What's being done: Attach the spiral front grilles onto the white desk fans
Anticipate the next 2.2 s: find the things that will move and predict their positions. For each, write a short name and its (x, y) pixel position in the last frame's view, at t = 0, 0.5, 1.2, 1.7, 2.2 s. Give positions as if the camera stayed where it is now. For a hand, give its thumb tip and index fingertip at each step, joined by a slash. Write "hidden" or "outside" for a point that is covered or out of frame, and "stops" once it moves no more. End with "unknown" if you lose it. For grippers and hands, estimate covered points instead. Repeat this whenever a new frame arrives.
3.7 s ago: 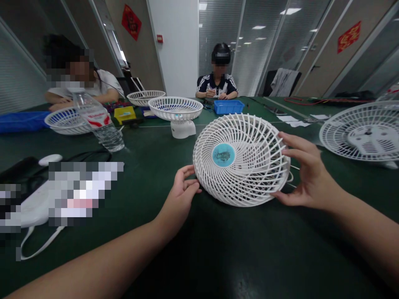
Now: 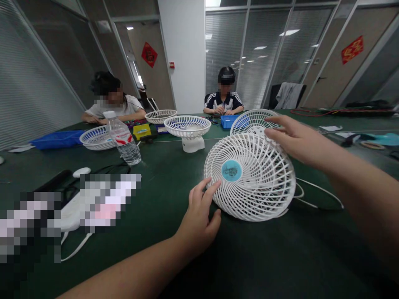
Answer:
white spiral front grille with blue badge: (249, 176) (255, 175) (323, 154) (381, 144) (396, 141)
cream-white desk fan with power cord: (251, 179) (258, 185) (326, 162) (381, 152) (397, 149)
left hand: (215, 211)/(221, 183) (215, 210)/(217, 183) (216, 210)/(219, 187) (224, 222)/(232, 209) (255, 172)/(253, 168)

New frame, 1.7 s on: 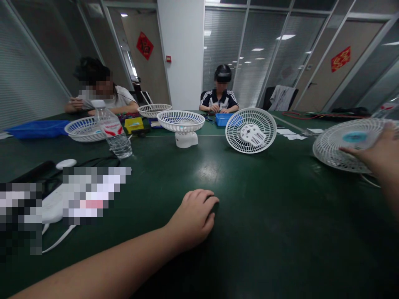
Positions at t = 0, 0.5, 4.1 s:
white spiral front grille with blue badge: (357, 145) (369, 142) (295, 141)
cream-white desk fan with power cord: (355, 151) (368, 150) (361, 145)
white desk fan with round rear guard: (251, 130) (251, 130) (238, 169)
left hand: (212, 214)/(220, 201) (244, 168)/(243, 165) (218, 219)/(229, 213)
right hand: (342, 144)/(391, 124) (358, 158)/outside (272, 163)/(272, 157)

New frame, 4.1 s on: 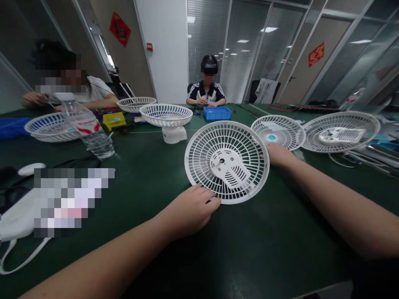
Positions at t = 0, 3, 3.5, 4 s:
white spiral front grille with blue badge: (278, 133) hidden hidden (254, 141)
left hand: (210, 212)/(220, 205) (217, 214)/(228, 198) (217, 222)/(223, 204) (217, 218)/(220, 203)

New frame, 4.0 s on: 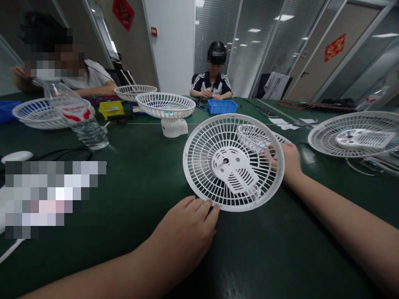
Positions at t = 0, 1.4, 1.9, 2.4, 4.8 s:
white spiral front grille with blue badge: (263, 140) (363, 184) (298, 166) (241, 150) (232, 164)
left hand: (216, 229)/(222, 209) (214, 226)/(216, 214) (215, 227)/(245, 211) (199, 188)/(190, 157) (184, 165)/(187, 156)
right hand: (264, 152)/(268, 156) (344, 131)/(314, 147) unknown

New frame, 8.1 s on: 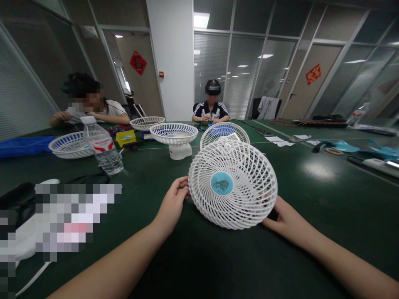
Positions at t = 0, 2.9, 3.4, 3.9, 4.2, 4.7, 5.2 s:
cream-white desk fan with power cord: (225, 138) (227, 189) stops
white desk fan with round rear guard: (233, 185) hidden hidden (304, 155) stops
left hand: (191, 185)/(192, 178) (211, 237)/(212, 237) (209, 240)/(210, 241) (215, 248)/(214, 235) (219, 259)/(213, 232) (219, 275)/(211, 241) (222, 275)/(211, 239)

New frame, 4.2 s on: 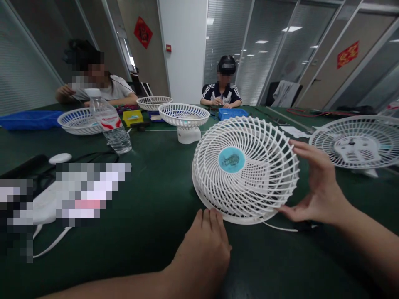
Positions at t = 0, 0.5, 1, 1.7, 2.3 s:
left hand: (227, 242)/(221, 216) (227, 256)/(219, 224) (229, 256)/(219, 223) (229, 256)/(219, 225) (198, 171)/(191, 153)
right hand: (272, 203)/(298, 149) (268, 212)/(287, 159) (268, 213)/(287, 161) (268, 207)/(289, 170) (266, 206)/(287, 167)

